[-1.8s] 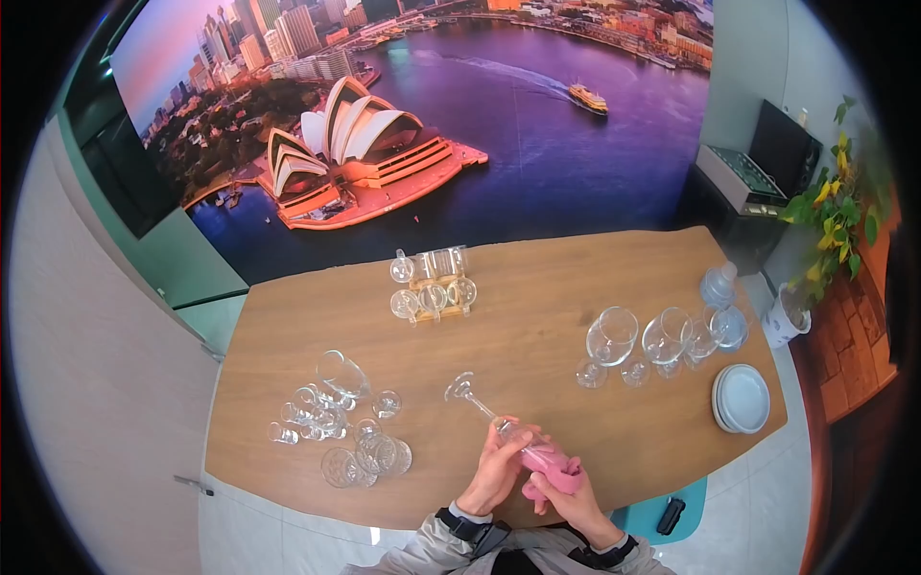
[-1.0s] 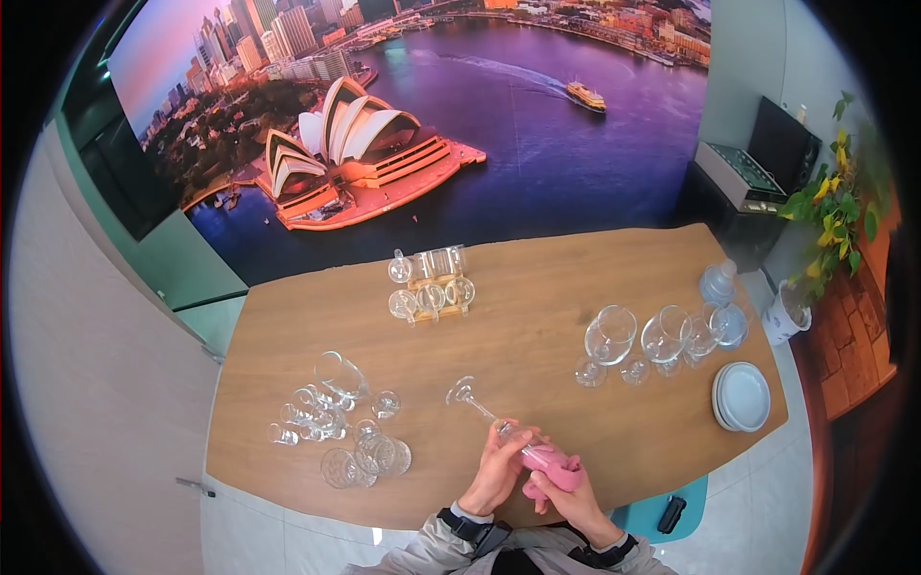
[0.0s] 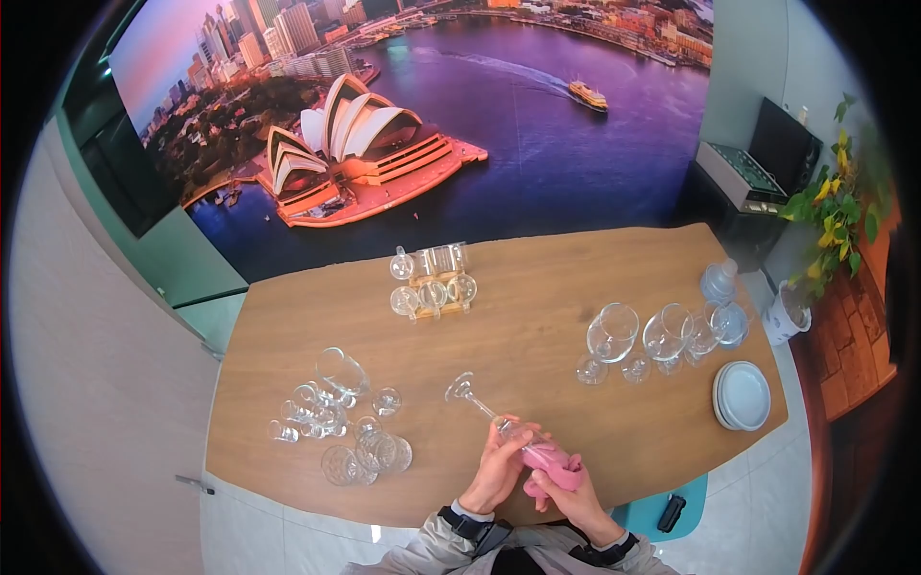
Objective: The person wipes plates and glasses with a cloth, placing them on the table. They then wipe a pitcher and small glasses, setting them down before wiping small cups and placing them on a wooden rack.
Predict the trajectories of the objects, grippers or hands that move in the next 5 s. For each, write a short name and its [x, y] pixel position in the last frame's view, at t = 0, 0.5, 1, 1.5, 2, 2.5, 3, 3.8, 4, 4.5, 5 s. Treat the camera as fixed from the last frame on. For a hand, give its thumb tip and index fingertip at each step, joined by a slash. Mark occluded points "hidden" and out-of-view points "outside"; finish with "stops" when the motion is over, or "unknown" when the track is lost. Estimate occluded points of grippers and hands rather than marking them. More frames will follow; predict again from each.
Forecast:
pink cloth: [554, 469] [555, 469] [554, 465] [553, 465] [552, 464] [562, 460] [583, 465] [656, 435] [638, 448] [627, 451] [625, 451]
clear champagne flute: [508, 428] [508, 428] [510, 426] [508, 426] [507, 423] [507, 429] [526, 455] [528, 417] [511, 396] [508, 382] [506, 390]
left hand: [527, 434]/[519, 419] [527, 434]/[519, 420] [527, 431]/[520, 418] [527, 432]/[519, 417] [524, 430]/[519, 415] [528, 446]/[531, 433] [536, 474]/[543, 437] [546, 438]/[533, 403] [533, 414]/[513, 380] [530, 402]/[512, 367] [527, 410]/[508, 372]
right hand: [536, 475]/[536, 468] [537, 473]/[537, 467] [536, 470]/[535, 466] [534, 472]/[534, 465] [536, 472]/[533, 461] [549, 461]/[546, 454] [567, 469]/[563, 457] [646, 443]/[648, 435] [623, 460]/[628, 453] [618, 460]/[625, 443] [612, 464]/[621, 445]

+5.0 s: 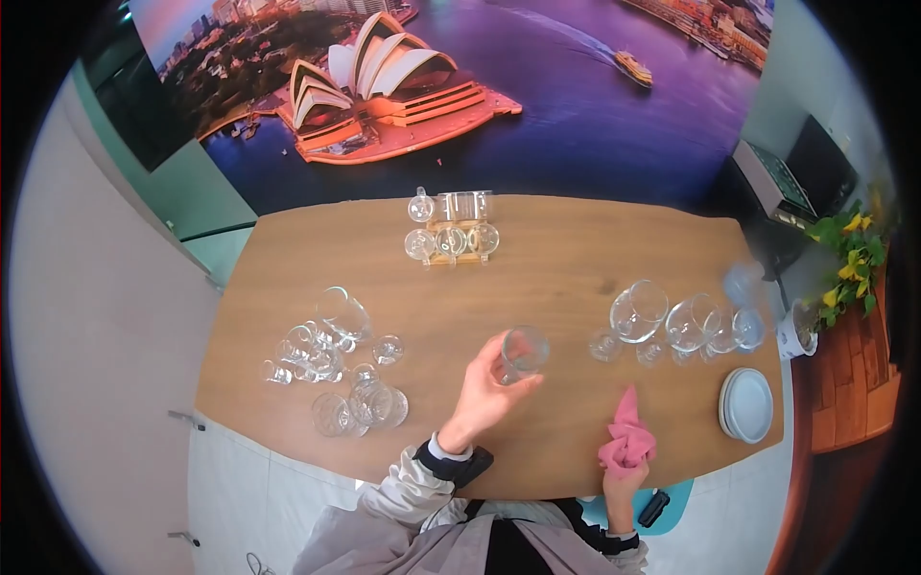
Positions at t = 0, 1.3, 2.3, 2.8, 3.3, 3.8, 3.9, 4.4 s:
pink cloth: [627, 438] [627, 436] [626, 438] [626, 439] [624, 438] [627, 438] [624, 439] [558, 464]
clear champagne flute: [521, 355] [570, 307] [587, 293] stops
clear champagne flute: [353, 321] [353, 321] [353, 321] [353, 321] [353, 321] [373, 319] [401, 327] [543, 441]
left hand: [540, 380]/[525, 335] [582, 331]/[573, 293] [597, 316]/[584, 282] [526, 406]/[516, 369] [339, 371]/[324, 346] [377, 329]/[382, 299] [402, 345]/[410, 312] [545, 467]/[569, 447]
right hand: [612, 450]/[625, 431] [614, 451]/[620, 433] [611, 448]/[622, 432] [611, 450]/[623, 434] [606, 453]/[619, 435] [606, 462]/[621, 440] [600, 469]/[615, 443] [538, 474]/[539, 446]

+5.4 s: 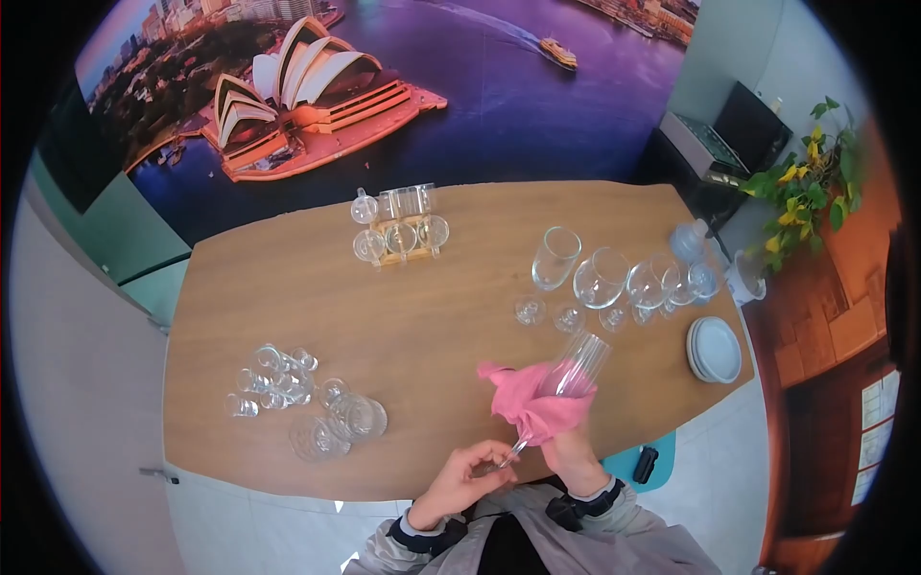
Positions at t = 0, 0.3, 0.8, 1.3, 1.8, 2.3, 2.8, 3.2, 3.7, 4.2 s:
pink cloth: [535, 401] [541, 398] [590, 361] [601, 414] [632, 415] [598, 422] [637, 388] [630, 402] [608, 385] [590, 396]
clear champagne flute: [564, 384] [558, 395] [549, 424] [562, 420] [578, 435] [558, 421] [522, 325] [501, 238] [535, 225] [542, 219]
left hand: [508, 474]/[511, 456] [498, 488]/[501, 485] [480, 492]/[492, 489] [481, 452]/[487, 443] [515, 474]/[518, 487] [516, 435]/[521, 421] [510, 356]/[509, 338] [511, 263]/[504, 253] [537, 254]/[530, 240] [483, 357]/[479, 345]
right hand: [527, 406]/[530, 391] [540, 402]/[545, 382] [605, 361]/[602, 347] [590, 426]/[587, 407] [618, 428]/[616, 413] [588, 421]/[583, 411] [643, 402]/[623, 394] [632, 411]/[620, 400] [611, 394]/[602, 388] [601, 401]/[585, 404]

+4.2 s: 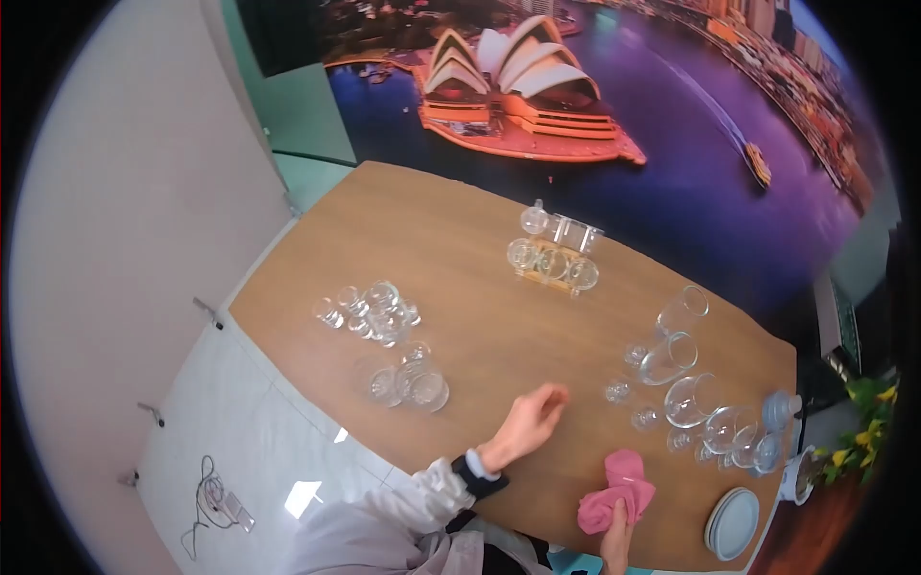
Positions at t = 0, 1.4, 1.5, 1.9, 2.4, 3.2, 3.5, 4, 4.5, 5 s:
pink cloth: [616, 493] [498, 510] [527, 522] [566, 482] [604, 479] [596, 464] [671, 465] [627, 486] [611, 497] [662, 493]
clear champagne flute: [386, 371] [541, 468] [548, 459] [570, 447] [575, 437] [570, 452] [572, 464] [564, 471] [568, 459] [587, 491]
left hand: [560, 405]/[563, 393] [511, 514]/[557, 463] [533, 512]/[576, 450] [601, 495]/[621, 425] [585, 474]/[588, 416] [563, 493]/[572, 470] [558, 485]/[562, 456] [550, 482]/[578, 455] [552, 469]/[594, 452] [569, 510]/[589, 490]
right hand: [621, 502]/[607, 496] [505, 495]/[515, 461] [519, 505]/[530, 470] [605, 460]/[595, 441] [617, 477]/[602, 461] [634, 456]/[593, 430] [674, 476]/[660, 452] [600, 516]/[604, 495] [607, 512]/[610, 481] [647, 512]/[640, 496]

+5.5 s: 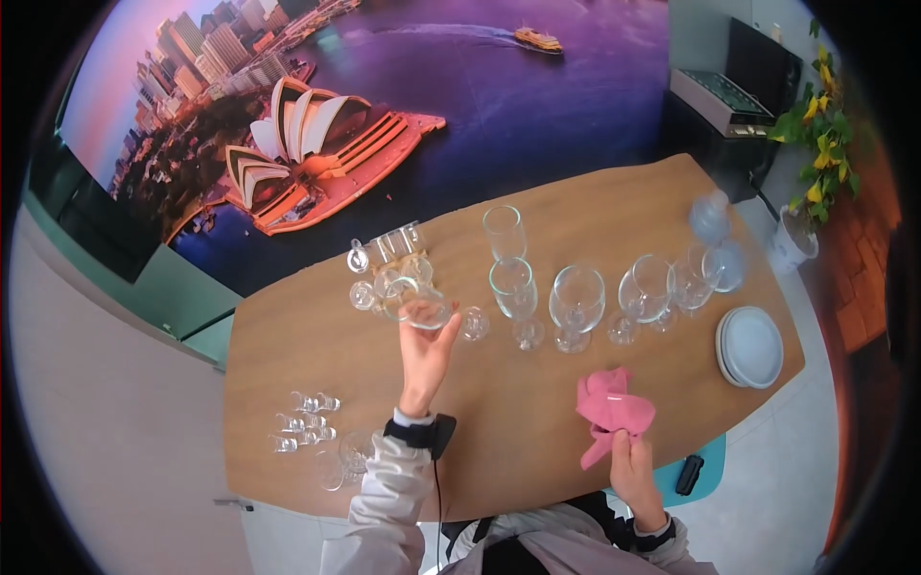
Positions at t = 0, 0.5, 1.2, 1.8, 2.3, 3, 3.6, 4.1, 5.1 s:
pink cloth: [612, 413] [613, 404] [567, 426] [449, 458] [474, 450] [463, 437] [472, 493] [501, 493] [540, 443]
clear champagne flute: [427, 308] [460, 270] stops
textured glass tumbler: [363, 453] [363, 453] [363, 453] [441, 479] [482, 468] [467, 461] [450, 508] [474, 469] [470, 406]
left hand: [456, 319]/[433, 302] [483, 291]/[458, 274] [373, 466]/[335, 437] [452, 502]/[433, 453] [473, 506]/[461, 474] [470, 470]/[439, 428] [439, 500]/[486, 482] [475, 469]/[484, 437] [487, 426]/[462, 384]
right hand: [622, 430]/[605, 425] [616, 424]/[602, 429] [576, 426]/[571, 422] [457, 476]/[452, 456] [514, 436]/[481, 432] [473, 473]/[478, 472] [470, 516]/[474, 505] [491, 462]/[497, 468] [561, 437]/[552, 434]

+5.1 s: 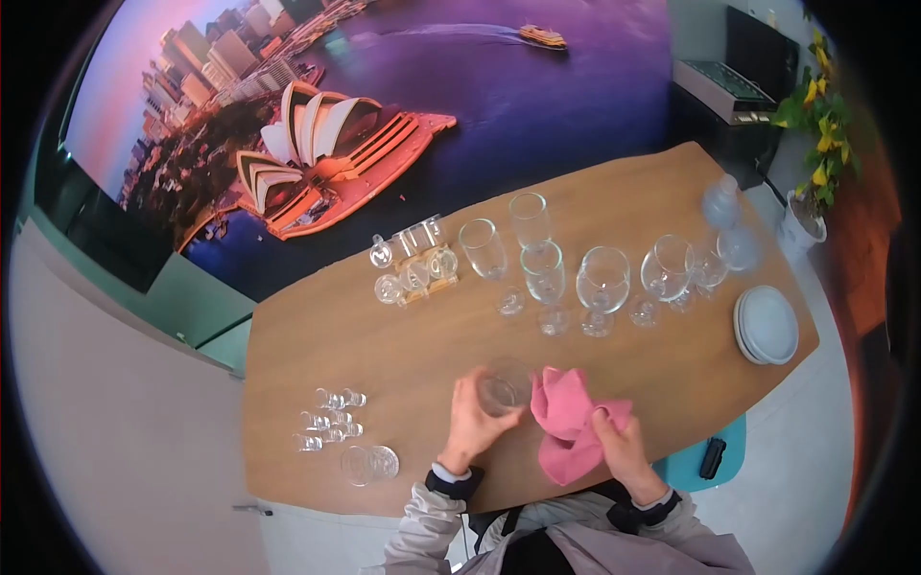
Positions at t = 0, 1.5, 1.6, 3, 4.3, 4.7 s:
pink cloth: [573, 424] [530, 452] [532, 454] [476, 439] [545, 436] [527, 460]
textured glass tumbler: [502, 391] [500, 333] stops
textured glass tumbler: [368, 464] [362, 462] [359, 458] [474, 477] [514, 441] [494, 477]
left hand: [519, 410]/[494, 370] [380, 469]/[347, 476] [381, 462]/[351, 456] [487, 500]/[467, 449] [519, 447]/[514, 421] [478, 437]/[527, 440]
right hand: [593, 416]/[583, 414] [551, 478]/[541, 468] [551, 480]/[541, 468] [502, 431]/[486, 437] [538, 420]/[531, 423] [512, 495]/[515, 475]

